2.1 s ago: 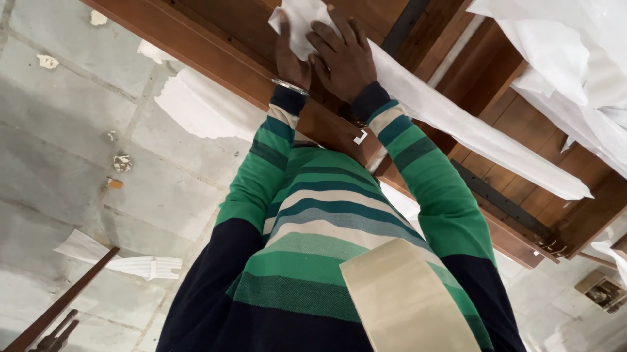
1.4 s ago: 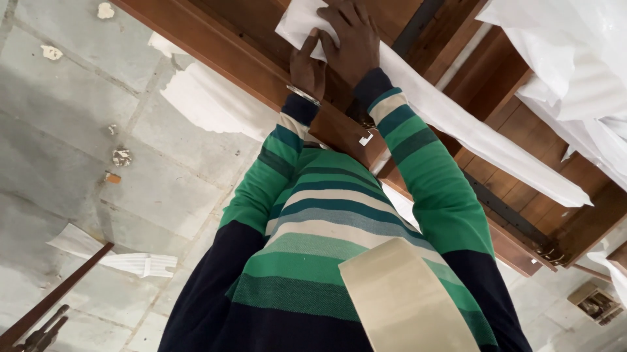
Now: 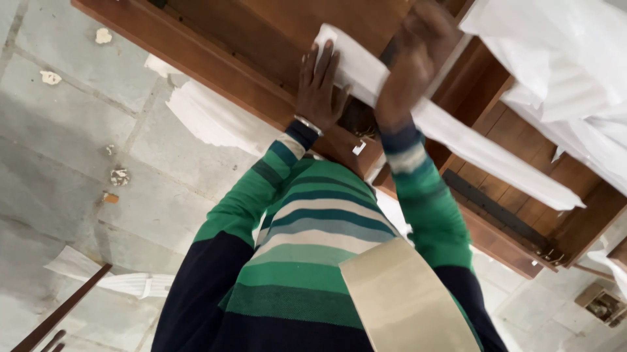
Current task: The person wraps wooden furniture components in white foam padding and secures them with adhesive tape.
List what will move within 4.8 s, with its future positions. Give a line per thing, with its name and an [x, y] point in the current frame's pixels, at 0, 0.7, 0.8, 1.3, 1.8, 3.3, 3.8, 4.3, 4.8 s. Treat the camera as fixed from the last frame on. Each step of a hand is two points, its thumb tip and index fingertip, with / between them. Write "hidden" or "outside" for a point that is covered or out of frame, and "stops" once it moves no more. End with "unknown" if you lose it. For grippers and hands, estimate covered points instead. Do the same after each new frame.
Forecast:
roll of clear adhesive tape: [406, 300] [467, 183] [385, 82] [385, 52] [386, 61] [375, 66] [372, 73] [361, 68] [373, 76]
foam-wrapped wooden leg: [446, 127] [403, 96] [440, 138] [414, 120] [413, 119] [419, 114] [436, 123] [423, 116] [428, 121]
left hand: [349, 83]/[336, 51] [350, 83]/[337, 52] [353, 83]/[340, 53] [356, 89]/[353, 71] [354, 96]/[356, 85] [339, 76]/[314, 44] [350, 84]/[335, 28] [336, 78]/[328, 32] [342, 75]/[335, 34]
right hand: [406, 49]/[408, 48] [438, 181]/[433, 170] [387, 94]/[387, 93] [360, 30]/[348, 30] [333, 46]/[356, 52] [324, 45]/[350, 55] [340, 66]/[348, 51] [360, 63]/[352, 46] [358, 66]/[354, 61]

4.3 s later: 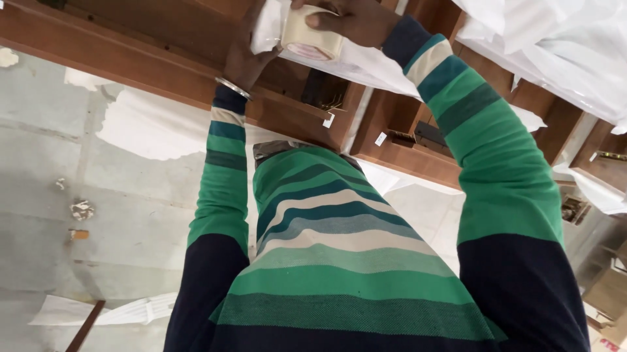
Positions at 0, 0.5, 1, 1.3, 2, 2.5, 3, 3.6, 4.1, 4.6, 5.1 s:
roll of clear adhesive tape: [312, 34] [328, 40] [460, 94] [437, 93] [462, 95] [467, 101] stops
foam-wrapped wooden leg: [387, 73] [393, 77] [406, 75] [411, 81] [416, 90] [432, 91] [457, 100] [421, 89] [415, 89] [417, 89] [430, 92]
left hand: [287, 51]/outside [293, 47]/[274, 0] [291, 41]/outside [327, 82]/[314, 28] [403, 117]/[418, 71] [404, 118]/[418, 67] [511, 160]/[531, 134] [488, 138]/[517, 124] [491, 141]/[518, 125] [507, 127]/[519, 109] [509, 128]/[519, 115]
right hand: [309, 29]/[296, 10] [308, 32]/[303, 27] [435, 97]/[437, 96] [427, 93]/[430, 87] [457, 113]/[456, 77] [503, 127]/[515, 119] [510, 137]/[519, 127] [515, 129]/[506, 117] [511, 122]/[504, 112] [515, 135]/[504, 126] [510, 137]/[507, 130]

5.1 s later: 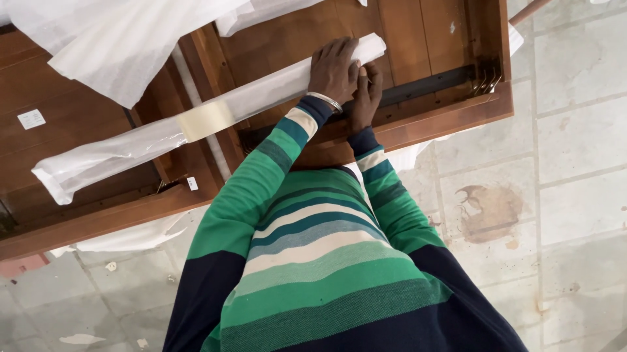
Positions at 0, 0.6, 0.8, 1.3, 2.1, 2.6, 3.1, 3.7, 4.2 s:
foam-wrapped wooden leg: [209, 118] [208, 119] [209, 119] [207, 118] [205, 121] [204, 122] [198, 124] [208, 112] [244, 102]
left hand: [356, 63]/[354, 40] [356, 68]/[366, 47] [357, 68]/[365, 52] [357, 69]/[363, 53] [354, 74]/[355, 41] [350, 95]/[357, 61] [358, 101]/[360, 72] [397, 73]/[368, 53] [382, 64]/[370, 59]
right hand: [363, 72]/[365, 62] [372, 60]/[362, 57] [351, 71]/[356, 58] [373, 52]/[356, 44] [361, 58]/[368, 60] [373, 56]/[381, 47] [372, 65]/[379, 64] [375, 44]/[376, 53] [375, 52]/[371, 51]

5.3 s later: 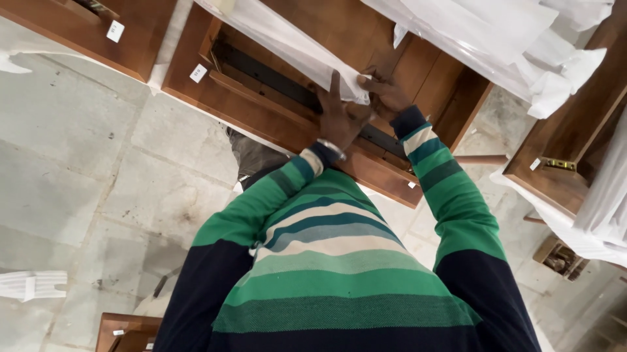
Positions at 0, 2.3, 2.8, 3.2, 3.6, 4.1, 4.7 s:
roll of clear adhesive tape: [218, 4] hidden [385, 101] [384, 102] [374, 109] [374, 105] [375, 103]
foam-wrapped wooden leg: [274, 34] [268, 30] [263, 28] [256, 24] [250, 25] [256, 30] outside
left hand: [375, 116]/[332, 70] [352, 94]/[335, 69] [360, 93]/[340, 68] [357, 91]/[339, 67] [353, 97]/[330, 75] [339, 105]/[331, 85] [289, 74]/[299, 23]
right hand: [362, 78]/[361, 75] [245, 16]/outside [375, 104]/[374, 97] [367, 102]/[368, 98] [358, 107]/[359, 100] [359, 105]/[358, 99] [360, 101]/[362, 98]

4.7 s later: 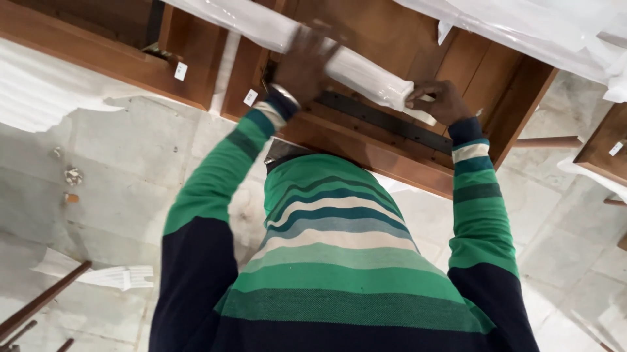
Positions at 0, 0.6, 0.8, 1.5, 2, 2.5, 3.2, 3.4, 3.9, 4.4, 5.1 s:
roll of clear adhesive tape: [423, 106] [429, 112] [427, 111] [452, 108] [467, 119] [463, 123] [450, 126] stops
foam-wrapped wooden leg: [257, 23] [227, 10] [236, 14] [244, 17] [265, 27] [250, 22] [248, 17] [225, 9] outside outside outside
left hand: [335, 85]/[342, 37] [303, 66]/[310, 23] [402, 104]/[410, 73] [421, 84]/[419, 84] [434, 95]/[440, 80] [394, 110]/[388, 101] [256, 29]/[255, 33] [255, 18]/[262, 32] outside outside outside
right hand: [407, 105]/[409, 101] [413, 103]/[417, 93] [413, 103]/[417, 96] [424, 105]/[429, 96] [446, 113]/[444, 110] [439, 123]/[445, 104] [406, 82]/[415, 64] [403, 86]/[417, 72] [251, 17]/outside outside outside

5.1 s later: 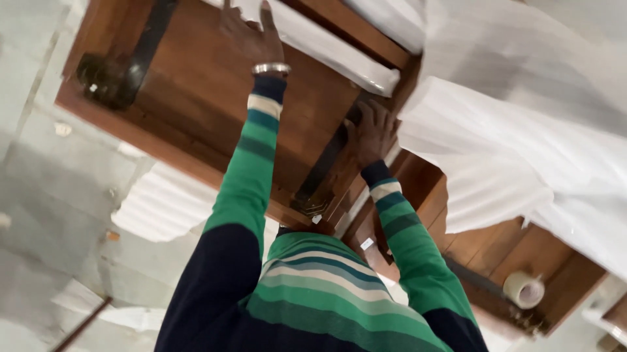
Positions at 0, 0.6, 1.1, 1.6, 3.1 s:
foam-wrapped wooden leg: [299, 32] [321, 56] [321, 56] [321, 56] hidden
white foam sheet: [509, 152] [475, 146] [481, 127] [513, 181] [478, 214]
left hand: [267, 5]/[235, 1] [471, 218]/[505, 186] [484, 169]/[512, 162] [402, 180]/[461, 185] [389, 233]/[389, 209]
right hand: [347, 121]/[362, 101] [406, 205]/[422, 196] unknown

